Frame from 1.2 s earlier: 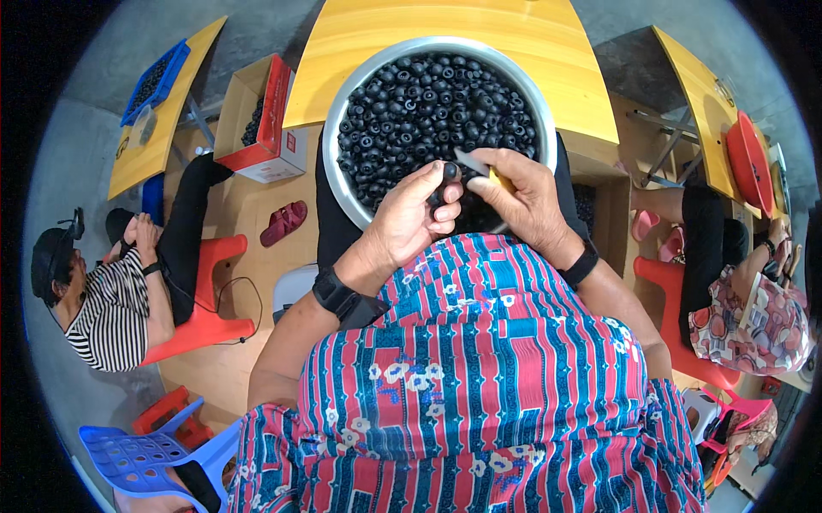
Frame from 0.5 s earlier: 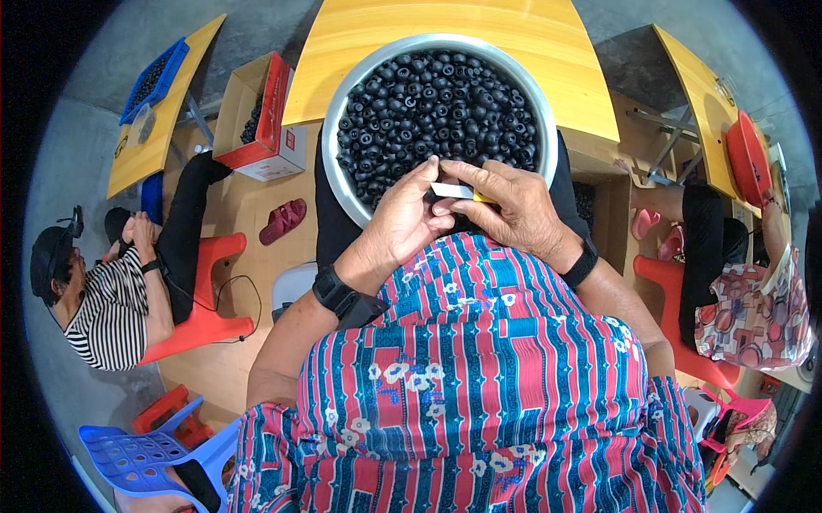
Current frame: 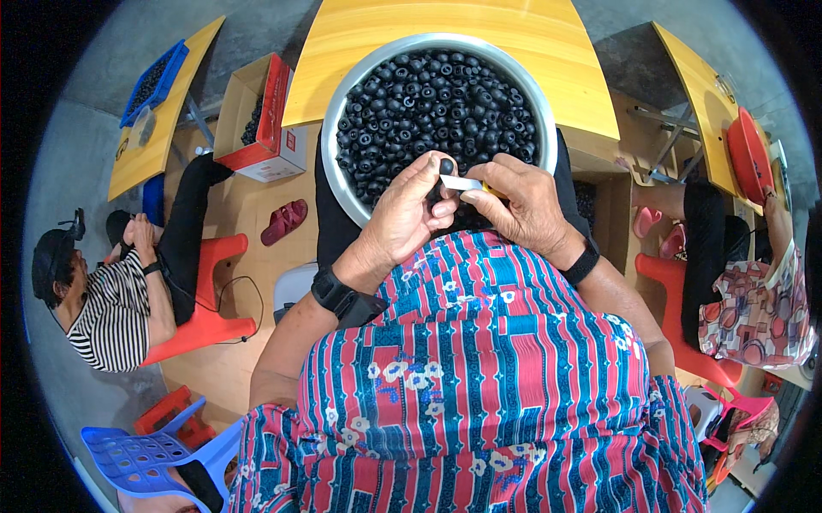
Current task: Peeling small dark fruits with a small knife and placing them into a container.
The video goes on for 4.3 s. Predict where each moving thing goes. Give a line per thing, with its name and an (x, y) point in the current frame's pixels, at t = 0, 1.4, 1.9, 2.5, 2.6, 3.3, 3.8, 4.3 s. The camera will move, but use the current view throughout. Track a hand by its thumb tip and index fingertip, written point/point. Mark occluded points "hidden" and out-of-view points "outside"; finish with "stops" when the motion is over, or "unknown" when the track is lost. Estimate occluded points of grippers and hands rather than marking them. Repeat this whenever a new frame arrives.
small yellow-handled knife: (473, 185) (485, 170) (492, 168) (488, 168) (488, 166) (486, 164) (471, 184) (470, 166)
small dark fruit: (446, 168) (460, 179) (461, 184) (462, 175) (463, 172) (450, 171) stops
left hand: (430, 156)/(450, 171) (448, 166)/(470, 178) (450, 170)/(473, 181) (445, 163)/(473, 187) (447, 162)/(474, 184) (435, 158)/(456, 172) stops
right hand: (468, 199)/(475, 180) (466, 188)/(468, 167) (472, 185)/(471, 172) (467, 187)/(468, 169) (469, 184)/(471, 167) (480, 180)/(480, 167) (470, 195)/(474, 183) (473, 179)/(479, 170)

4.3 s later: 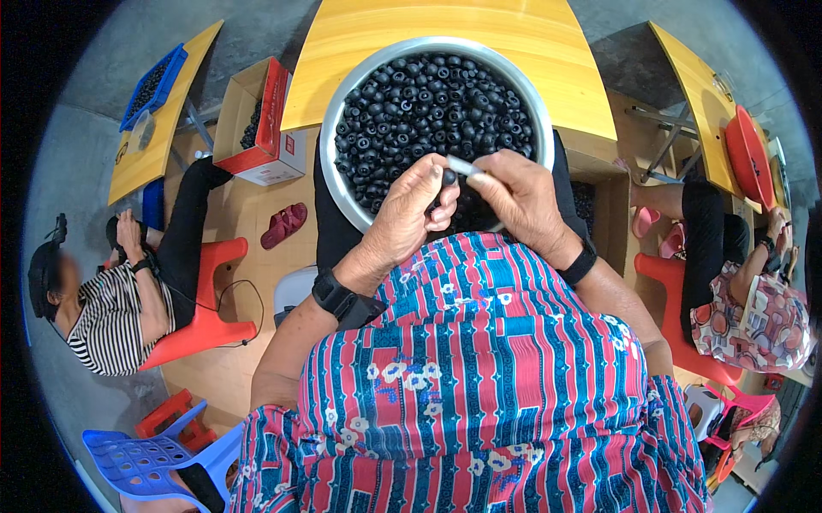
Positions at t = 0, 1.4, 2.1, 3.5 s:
small yellow-handled knife: (469, 169) hidden (464, 151) (461, 156)
left hand: (432, 161)/(451, 178) (663, 166)/(645, 170) (428, 219)/(440, 204) (416, 231)/(429, 219)
right hand: (472, 183)/(478, 174) (445, 178)/(437, 155) (463, 163)/(465, 152) (462, 170)/(464, 162)

